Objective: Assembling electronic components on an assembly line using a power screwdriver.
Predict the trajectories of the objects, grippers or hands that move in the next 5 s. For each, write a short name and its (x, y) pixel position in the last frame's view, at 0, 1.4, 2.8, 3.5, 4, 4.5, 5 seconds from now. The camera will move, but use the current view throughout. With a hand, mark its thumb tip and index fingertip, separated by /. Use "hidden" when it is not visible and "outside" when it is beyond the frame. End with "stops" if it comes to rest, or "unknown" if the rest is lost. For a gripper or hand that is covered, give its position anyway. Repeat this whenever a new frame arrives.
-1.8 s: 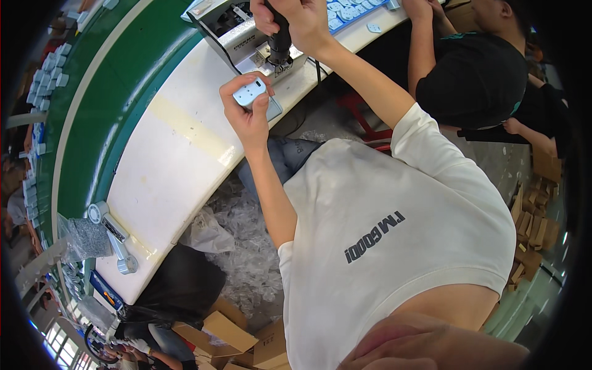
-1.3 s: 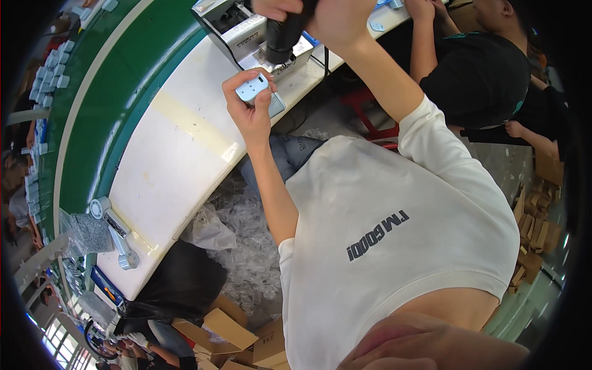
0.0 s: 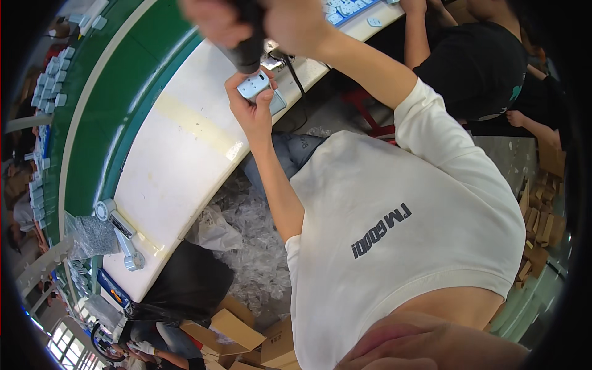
black power screwdriver: (248, 28) (217, 40) (387, 15) (333, 12) (325, 6) outside (299, 4)
light blue handheld fan: (260, 91) (261, 94) (169, 88) (184, 9) stops
light blue handheld fan: (114, 217) (114, 217) (114, 217) (114, 217) (117, 219) (181, 185) (225, 122)
left hand: (271, 87)/(249, 73) (271, 84)/(250, 74) (160, 78)/(155, 73) (98, 149)/(88, 156) (132, 226)/(124, 236) (156, 186)/(147, 187) (244, 107)/(219, 101)
right hand: outside outside/(171, 19) (396, 8)/(373, 4) (313, 27)/(314, 25) (305, 18)/(309, 16) (307, 11)/outside (306, 31)/(305, 10)

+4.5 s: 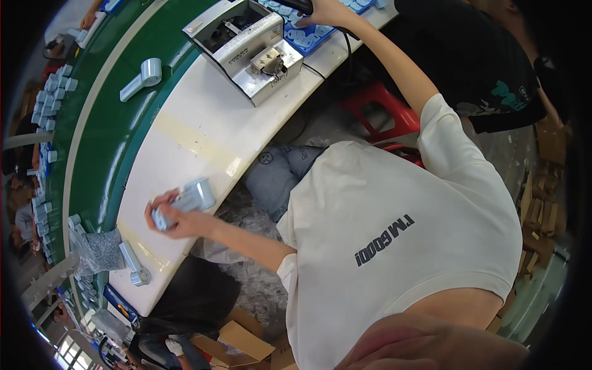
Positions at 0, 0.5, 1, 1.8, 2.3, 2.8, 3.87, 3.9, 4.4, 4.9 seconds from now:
black power screwdriver: (294, 5) (292, 15) (295, 8) (277, 97) (293, 22) (267, 33) (236, 20) (240, 21) (272, 42) (285, 45)
light blue handheld fan: (183, 203) (223, 141) (219, 142) (240, 123) (254, 112) (251, 111) (252, 120) stops
left hand: (159, 203)/(150, 203) (242, 123)/(217, 118) (238, 122)/(207, 120) (282, 115)/(254, 94) (247, 112)/(238, 95) (254, 108)/(240, 95) (259, 111)/(244, 95) stops
right hand: (300, 21)/(307, 8) (300, 41)/(299, 20) (301, 29)/(309, 17) (301, 117)/(275, 73) outside (259, 6)/(247, 24) outside outside outside/(255, 18) outside

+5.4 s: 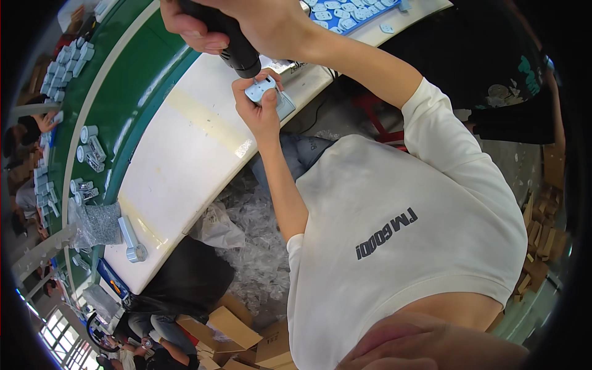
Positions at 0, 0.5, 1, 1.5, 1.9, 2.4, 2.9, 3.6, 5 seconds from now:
black power screwdriver: (227, 35) (217, 45) (291, 24) (292, 29) (272, 30) (206, 51) (201, 49) (404, 14) (383, 27)
light blue handheld fan: (268, 94) (265, 93) (265, 92) (264, 96) (266, 97) (263, 99) (264, 99) (238, 122) outside
pair of light blue handheld fans: (91, 148) (91, 148) (91, 148) (91, 148) (91, 148) (91, 148) (91, 148) (91, 148) (114, 82)
left hand: (274, 87)/(256, 79) (270, 87)/(256, 77) (269, 87)/(255, 74) (270, 91)/(256, 76) (269, 93)/(255, 78) (270, 91)/(254, 80) (271, 89)/(252, 81) (232, 116)/(226, 94) (143, 76)/(124, 83)

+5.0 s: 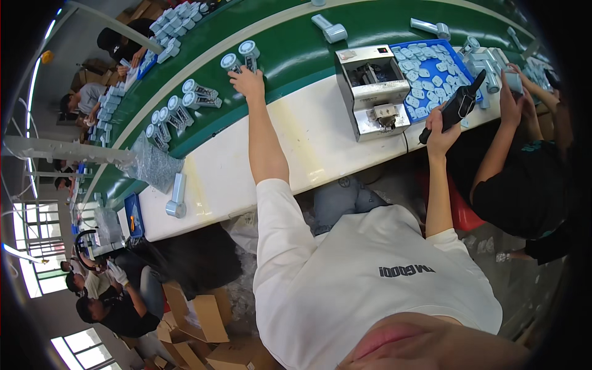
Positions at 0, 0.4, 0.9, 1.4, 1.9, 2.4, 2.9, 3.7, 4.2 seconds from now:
black power screwdriver: (453, 109) (453, 107) (448, 109) (448, 102) (465, 115) (468, 121) (465, 119) stops
pair of light blue handheld fans: (241, 61) (214, 119) (200, 157) (208, 161) stops
pair of light blue handheld fans: (201, 94) (201, 94) (201, 94) (209, 89) (220, 80) (222, 143) (226, 141) (226, 141) hidden
pair of light blue handheld fans: (176, 113) (176, 113) (176, 113) (176, 113) (176, 113) (176, 113) (209, 91) (248, 108) (250, 137)
left hand: (259, 71)/(242, 67) (230, 140)/(216, 133) (218, 143)/(193, 141) (230, 83)/(203, 84) (231, 88)/(217, 82) (238, 156)/(224, 147) (227, 88)/(199, 93) (268, 130)/(251, 115) (240, 98)/(213, 91)
right hand: (434, 110)/(437, 108) (434, 110)/(438, 106) (427, 113)/(431, 105) (426, 109)/(429, 102) (451, 113)/(450, 111) (461, 114)/(457, 111) (457, 112)/(451, 114) (456, 110)/(455, 109) (450, 111)/(453, 107)

